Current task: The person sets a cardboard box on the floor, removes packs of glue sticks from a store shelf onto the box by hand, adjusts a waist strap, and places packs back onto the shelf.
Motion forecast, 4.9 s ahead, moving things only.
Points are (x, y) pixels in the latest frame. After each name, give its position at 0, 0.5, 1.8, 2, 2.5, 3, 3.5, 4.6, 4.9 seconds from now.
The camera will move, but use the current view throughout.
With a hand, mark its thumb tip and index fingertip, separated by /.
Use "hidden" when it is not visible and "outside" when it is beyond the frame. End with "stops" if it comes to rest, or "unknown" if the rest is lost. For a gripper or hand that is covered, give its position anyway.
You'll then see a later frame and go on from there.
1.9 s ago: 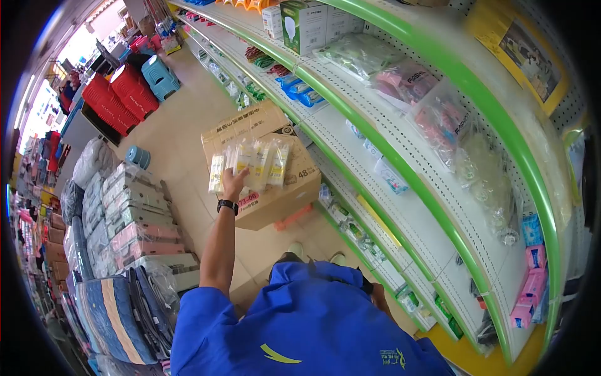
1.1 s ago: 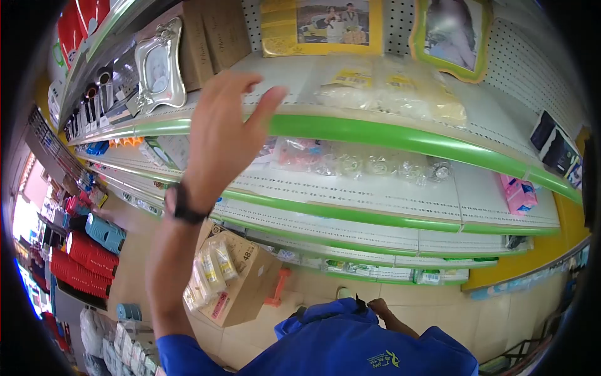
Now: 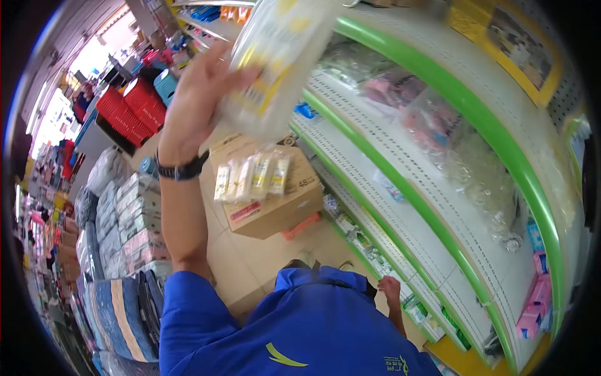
clear pack of white glue sticks with yellow label: (277, 61) (228, 172) (237, 177) stops
clear pack of white glue sticks with yellow label: hidden hidden (563, 128) (570, 141) (371, 68) (244, 185) (295, 174) stops
clear pack of yellowish glue sticks: (577, 199) (577, 199) (577, 199) (577, 199) (577, 199) hidden hidden (583, 185) (561, 154)
left hand: (259, 73)/(262, 51) (226, 174)/(222, 170) (272, 162)/(266, 146) (289, 171)/(287, 153) (272, 193)/(291, 158) (246, 182)/(243, 171) (296, 172)/(287, 159) (320, 215)/(319, 203) (344, 237)/(352, 218)
right hand: (384, 279)/(381, 281) (356, 240)/(361, 229) (575, 147)/(577, 148) unknown

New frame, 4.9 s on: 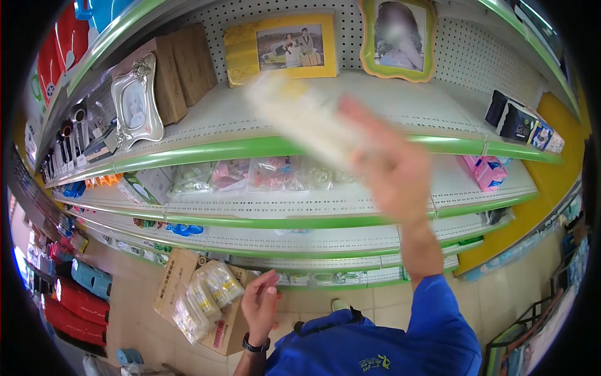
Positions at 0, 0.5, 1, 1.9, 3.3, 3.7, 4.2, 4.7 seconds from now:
clear pack of yellowish glue sticks: (308, 120) (247, 317) (206, 283) (214, 289) stops
left hand: (272, 289)/(267, 274) (249, 314)/(250, 309) (215, 290)/(205, 286) (218, 289)/(200, 278) (289, 355)/(288, 354) (293, 369)/(291, 370) (286, 371)/outside (278, 353)/(278, 355)
right hand: (361, 159)/(347, 117) (291, 323)/(280, 311) (379, 313)/(381, 314) (381, 353)/(379, 357) (408, 345)/(405, 346) (406, 352)/(404, 355) (358, 347)/(357, 345) (343, 356)/(338, 350)

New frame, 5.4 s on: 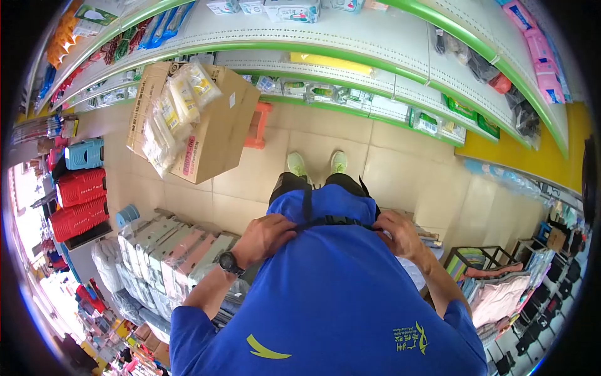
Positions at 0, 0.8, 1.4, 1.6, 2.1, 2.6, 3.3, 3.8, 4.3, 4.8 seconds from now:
left hand: (292, 235)/(292, 227) (289, 259)/(290, 252) (286, 268)/(288, 263) (285, 271)/(285, 262) (280, 270)/(280, 264) (271, 236)/(272, 237) (273, 195)/(271, 198) (350, 228)/(353, 217) (345, 227)/(350, 219) (296, 217)/(293, 220)
right hand: (378, 233)/(380, 228) (391, 249)/(392, 245) (387, 246)/(389, 243) (389, 253)/(389, 248) (391, 243)/(388, 242) (394, 230)/(395, 230) (368, 198)/(369, 199) (373, 193)/(378, 197) (367, 191)/(372, 190) (390, 196)/(384, 195)

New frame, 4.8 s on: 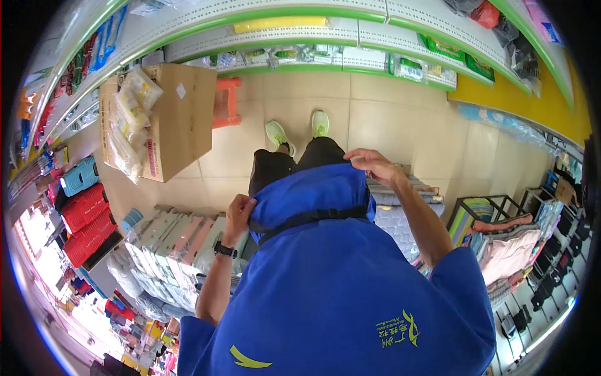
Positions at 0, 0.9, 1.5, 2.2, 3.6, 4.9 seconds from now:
clear pack of yellowish glue sticks: (131, 108) (131, 108) (131, 108) (122, 106) (123, 48) hidden
left hand: (252, 199)/(251, 202) (251, 218)/(255, 202) (127, 134)/(119, 132) (123, 109)/(117, 116) unknown
right hand: (353, 161)/(348, 160) (285, 148)/(284, 150) (173, 153)/(167, 140) (140, 154)/(121, 154) (119, 111)/(126, 61) unknown

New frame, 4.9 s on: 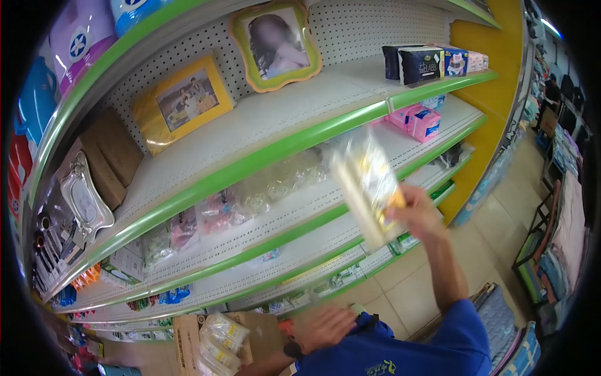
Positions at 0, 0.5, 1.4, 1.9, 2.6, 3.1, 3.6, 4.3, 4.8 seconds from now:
clear pack of white glue sticks with yellow label: (228, 330) (228, 330) (228, 330) (228, 330) (221, 324) (224, 326) (226, 326) (227, 321) (245, 303)
clear pack of yellowish glue sticks: (368, 188) (350, 65) (334, 90) (329, 91) (321, 92) (321, 92) (322, 92) (323, 91) (328, 88)
left hand: (349, 324)/(351, 317) (360, 314)/(370, 300) (330, 298)/(329, 294) (235, 326)/(224, 328) (239, 321)/(219, 328) (236, 324)/(216, 333) (237, 324)/(222, 330) (238, 321)/(223, 326) (248, 334)/(230, 297)
right hand: (385, 215)/(379, 196) (356, 60)/(361, 59) (348, 84)/(348, 82) (348, 83)/(341, 71) (340, 82)/(338, 79) (342, 82)/(339, 80) (341, 82)/(339, 79) (343, 82)/(341, 76) (347, 84)/(344, 79)

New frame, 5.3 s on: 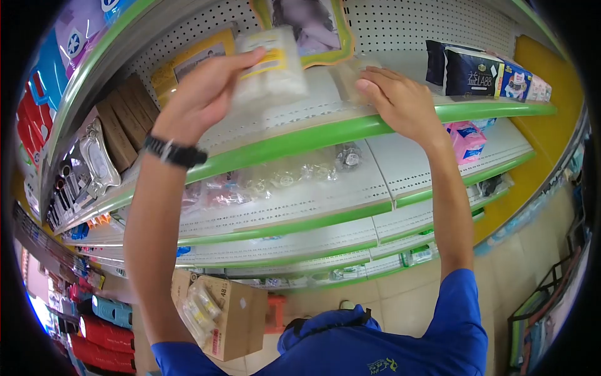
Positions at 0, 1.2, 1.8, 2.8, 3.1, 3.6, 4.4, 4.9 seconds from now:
clear pack of white glue sticks with yellow label: (193, 328) (193, 328) (193, 328) (193, 328) (193, 328) (193, 330) (136, 274) (186, 114)
clear pack of white glue sticks with yellow label: (267, 68) (326, 88) (316, 91) stops
left hand: (260, 54)/(270, 59) (341, 113)/(319, 78) (296, 152)/(288, 111) (198, 311)/(190, 313) (189, 313)/(181, 316) (188, 324)/(189, 330) (127, 289)/(111, 266) (170, 98)/(186, 101)
right hand: (366, 83)/(369, 82) (371, 79)/(374, 84) (399, 69)/(396, 65) (363, 303)/(365, 307) (366, 315)/(367, 318) (358, 314)/(361, 316) (356, 304)/(357, 308) (367, 312)/(367, 316)

